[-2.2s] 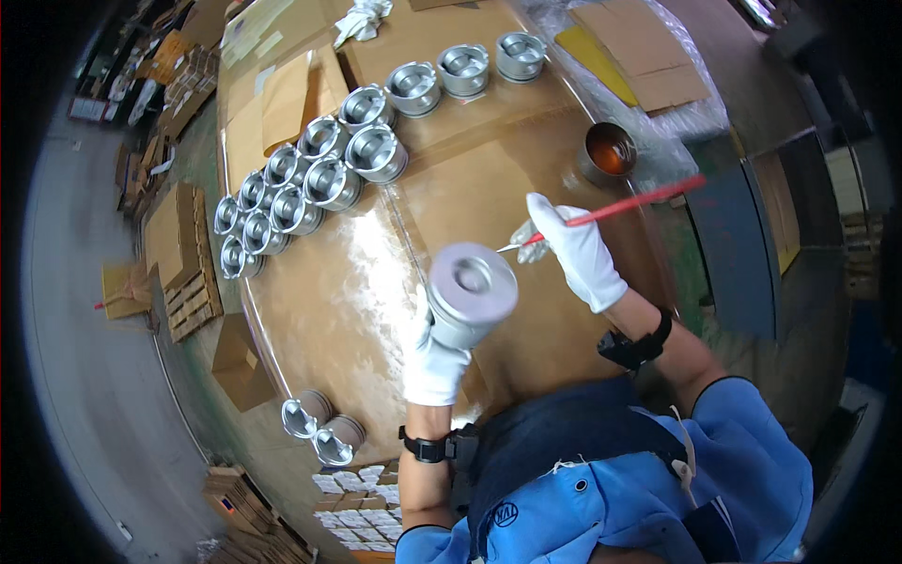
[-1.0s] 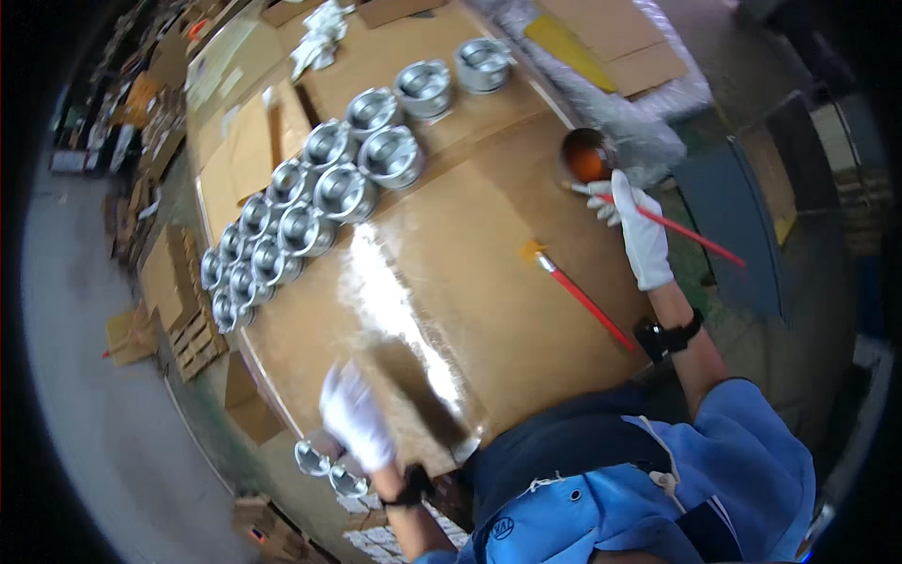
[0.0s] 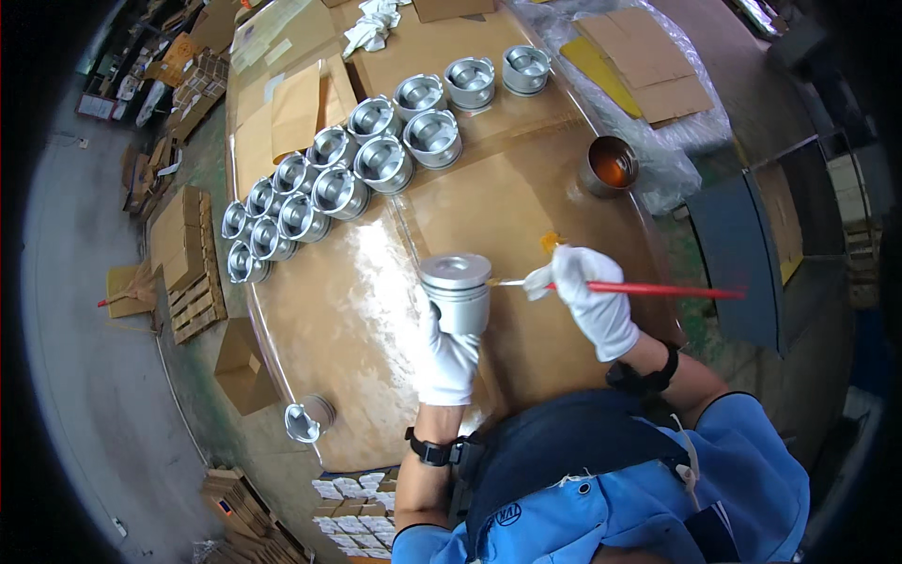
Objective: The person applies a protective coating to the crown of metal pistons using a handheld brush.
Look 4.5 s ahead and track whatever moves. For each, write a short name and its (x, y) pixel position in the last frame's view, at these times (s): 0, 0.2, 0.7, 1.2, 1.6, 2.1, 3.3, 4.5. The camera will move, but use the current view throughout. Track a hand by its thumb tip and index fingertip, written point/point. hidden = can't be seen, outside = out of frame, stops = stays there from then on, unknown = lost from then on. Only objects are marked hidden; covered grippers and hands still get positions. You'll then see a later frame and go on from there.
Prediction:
thin red brush: (620, 288) (608, 270) (634, 278) (653, 262) (675, 228) (680, 204) (639, 312) (600, 276)
silver metal piston: (457, 292) (471, 288) (501, 293) (490, 125) stops
silver metal piston: (309, 417) (309, 417) (309, 417) (309, 417) (309, 417) (314, 411) (510, 292) (544, 114)
left hand: (416, 302)/(435, 280) (431, 298)/(454, 272) (515, 283)/(507, 280) (521, 150)/(501, 137) (407, 270)/(382, 251) (327, 409)/(300, 402) (517, 277)/(509, 278) (477, 423)/(478, 421)
right hand: (558, 249)/(540, 286) (543, 237)/(526, 276) (541, 263)/(552, 284) (587, 235)/(585, 263) (641, 185)/(616, 199) (650, 165)/(627, 177) (552, 282)/(557, 286) (582, 293)/(566, 279)

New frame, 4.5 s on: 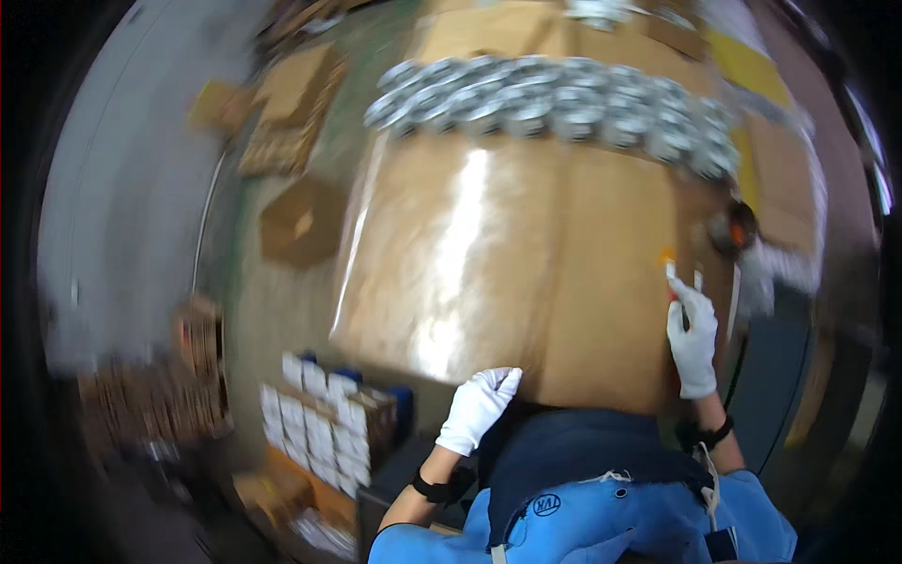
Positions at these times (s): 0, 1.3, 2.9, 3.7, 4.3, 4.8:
silver metal piston: hidden outside outside (418, 313) hidden hidden
silver metal piston: hidden outside outside (461, 354) hidden hidden
silver metal piston: hidden outside (372, 532) (514, 302) hidden hidden
silver metal piston: hidden (450, 563) (407, 541) (523, 344) hidden hidden
left hand: (520, 375)/(515, 376) (524, 548)/(529, 544) outside/(455, 563) (471, 303)/(469, 301) (472, 562)/(474, 555) outside
right hand: (675, 310)/(672, 289) (438, 552)/(441, 550) (417, 514)/(401, 510) (539, 308)/(523, 288) (372, 547)/(362, 541) outside

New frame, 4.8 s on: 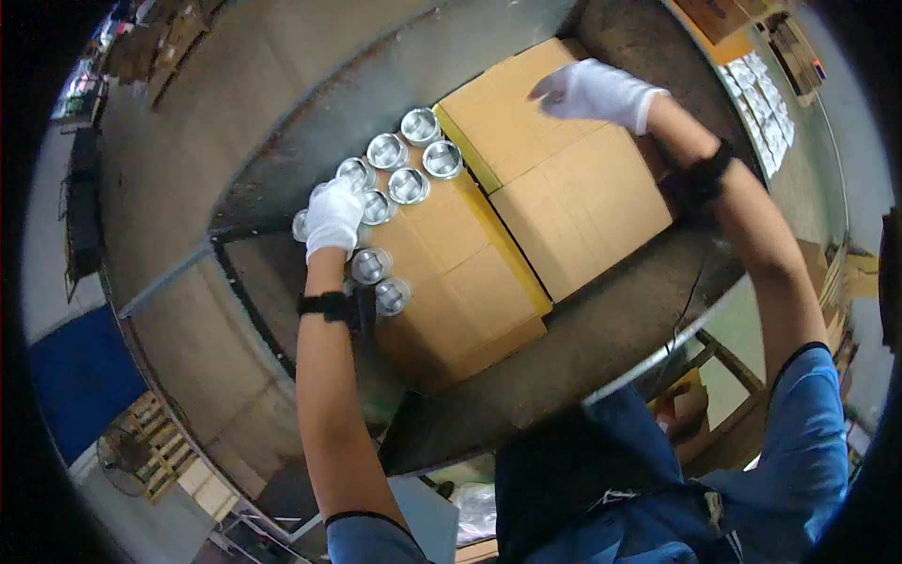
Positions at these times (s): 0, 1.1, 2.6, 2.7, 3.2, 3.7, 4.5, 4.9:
silver metal piston: (386, 152) (428, 235) (780, 449) (782, 457) stops
silver metal piston: (409, 186) (473, 272) (767, 448) (769, 456) stops
silver metal piston: (420, 127) (474, 129) (670, 545) stops
silver metal piston: (443, 159) (484, 174) (665, 535) (673, 539) (678, 547) stops
silver metal piston: (371, 265) (371, 265) (371, 265) (371, 265) (371, 265) (371, 265) (373, 261) (487, 254)
silver metal piston: (392, 296) (392, 296) (392, 296) (392, 296) (392, 296) (392, 296) (396, 295) (467, 303)
silver metal piston: (345, 286) (345, 286) (345, 286) (345, 286) (345, 286) (345, 286) (344, 281) (358, 340)
silver metal piston: (363, 314) (363, 314) (363, 314) (363, 314) (363, 314) (363, 314) (371, 311) (404, 354)
left hand: (360, 186)/(353, 188) (456, 264)/(457, 244) (770, 452)/(768, 450) (771, 461)/(772, 460) (640, 405)/(633, 393) (360, 351)/(360, 336) (368, 285)/(359, 282) (386, 351)/(378, 335)
right hand: (551, 107)/(538, 93) (472, 156)/(468, 143) (670, 540)/(675, 538) (672, 547)/(683, 545) (758, 476)/(758, 464) (495, 263)/(491, 239) (376, 278)/(379, 271) (469, 287)/(471, 278)

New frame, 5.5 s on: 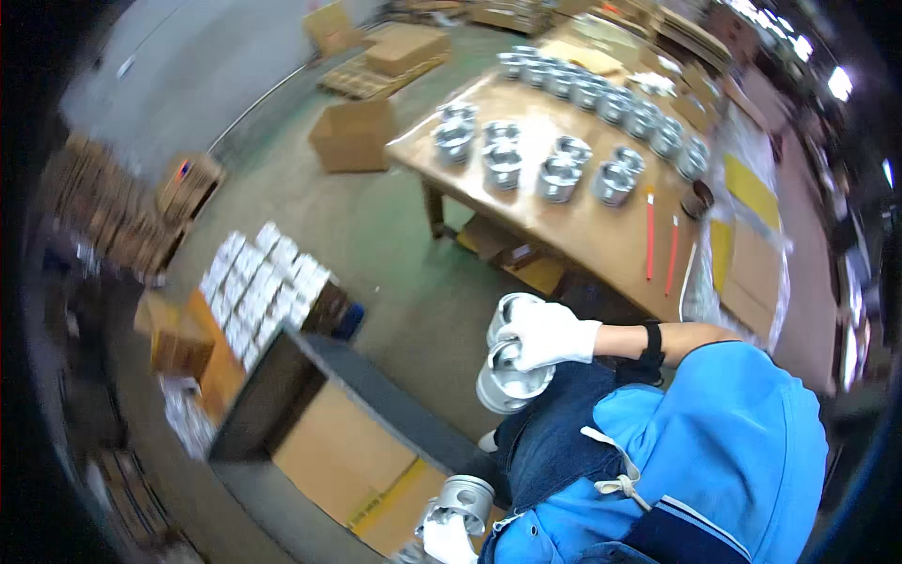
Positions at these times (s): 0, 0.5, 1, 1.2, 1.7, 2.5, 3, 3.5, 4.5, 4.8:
thin red brush: (672, 257) (672, 257) (672, 254) (668, 254) (738, 244) (732, 217) (684, 174) (687, 158) (717, 209) (731, 223)
silver metal piston: (516, 321) (633, 220) (648, 204) stops
silver metal piston: (510, 378) (629, 257) (655, 236) stops
silver metal piston: (498, 458) (530, 247) (587, 207) stops
silver metal piston: (462, 505) (576, 272) (616, 245) (628, 229) (604, 252) (595, 146) (606, 139) (610, 145) (491, 76) (499, 70)
left hand: (456, 517)/(442, 504) (555, 274)/(544, 271) (601, 235)/(598, 238) (625, 241)/(617, 234) (615, 276)/(600, 272) (563, 133)/(572, 147) (577, 136)/(589, 147) (602, 164)/(598, 160) (492, 82)/(485, 81) (571, 143)/(557, 148)
right hand: (517, 361)/(504, 348) (625, 254)/(618, 247) (676, 241)/(678, 232) (662, 260)/(664, 244) (733, 224)/(721, 240) (725, 197)/(706, 202) (652, 140)/(637, 154) (644, 137)/(641, 145) (687, 181)/(679, 199) (717, 198)/(704, 207)

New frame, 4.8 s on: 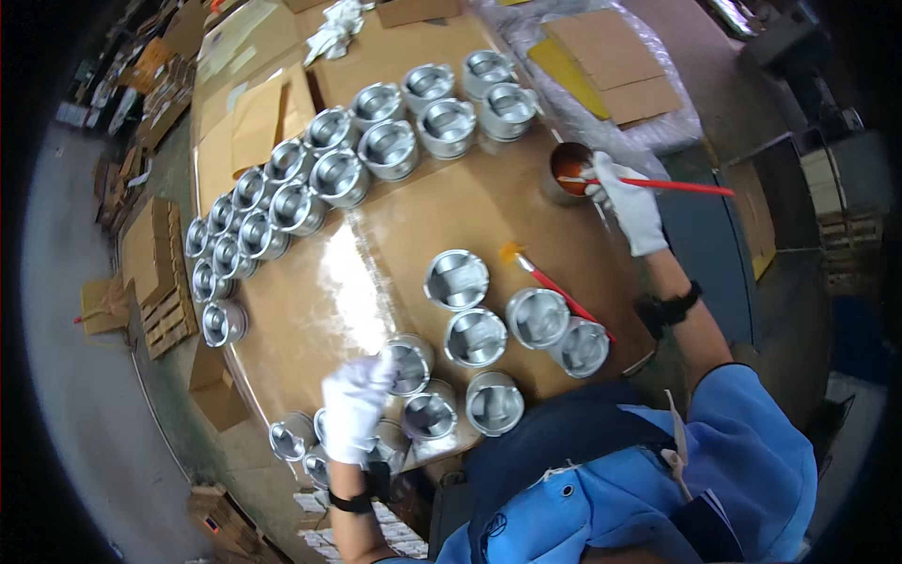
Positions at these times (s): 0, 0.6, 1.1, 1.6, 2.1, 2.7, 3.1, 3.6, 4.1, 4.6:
thin red brush: (645, 183) (648, 213) (577, 287) (595, 372) (635, 251) (652, 187) (656, 199) (599, 281) (590, 219) (625, 285)
silver metal piston: (404, 364) (379, 364) (422, 353) (446, 378) (261, 305) (246, 304) stops
silver metal piston: (457, 279) (457, 279) (457, 279) (457, 279) (457, 279) (457, 276) (424, 276) (446, 322) (476, 374) (343, 311)
left hand: (385, 357)/(379, 365) (369, 375)/(366, 352) (380, 373)/(396, 334) (448, 356)/(448, 347) (276, 289)/(265, 294) (499, 278)/(468, 287) (439, 274)/(418, 267) (403, 335)/(431, 301) (477, 366)/(470, 348) (355, 297)/(340, 300)
right hand: (598, 157)/(584, 176) (584, 173)/(565, 203) (489, 276)/(487, 312) (481, 368)/(501, 369) (554, 238)/(557, 268) (603, 163)/(590, 184) (611, 164)/(589, 185) (521, 261)/(507, 304) (503, 257)/(519, 298) (525, 287)/(542, 304)

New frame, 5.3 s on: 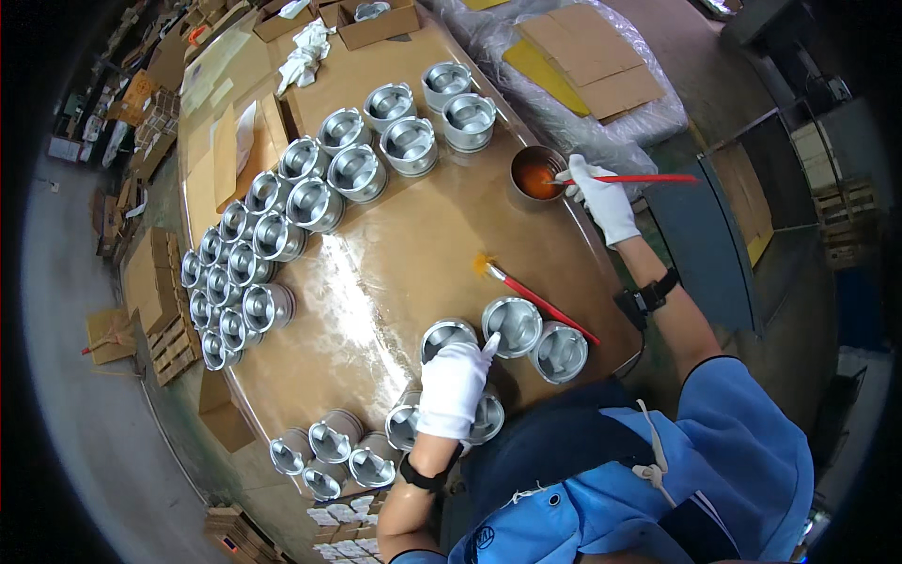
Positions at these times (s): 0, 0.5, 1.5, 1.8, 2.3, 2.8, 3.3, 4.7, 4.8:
thin red brush: (620, 179) (609, 238) (555, 344) (592, 282) (631, 191) (627, 209) (584, 266) (626, 189) (612, 188)
silver metal piston: (450, 344) (422, 340) (417, 345) (308, 286) (298, 285) stops
silver metal piston: (512, 326) (512, 326) (512, 326) (512, 326) (512, 322) (465, 320) (440, 326) (337, 253) (337, 253)
left hand: (491, 345)/(464, 365) (389, 355)/(393, 327) (416, 333)/(415, 323) (332, 276)/(318, 285) (555, 328)/(520, 344) (441, 317)/(446, 297) (397, 344)/(410, 313) (518, 407)/(484, 413) (519, 408)/(485, 415)
right hand: (573, 157)/(558, 179) (543, 209)/(523, 245) (473, 353)/(483, 357) (502, 285)/(519, 299) (583, 162)/(563, 180) (575, 176)/(552, 198) (514, 246)/(501, 287) (575, 166)/(560, 187) (565, 167)/(554, 187)

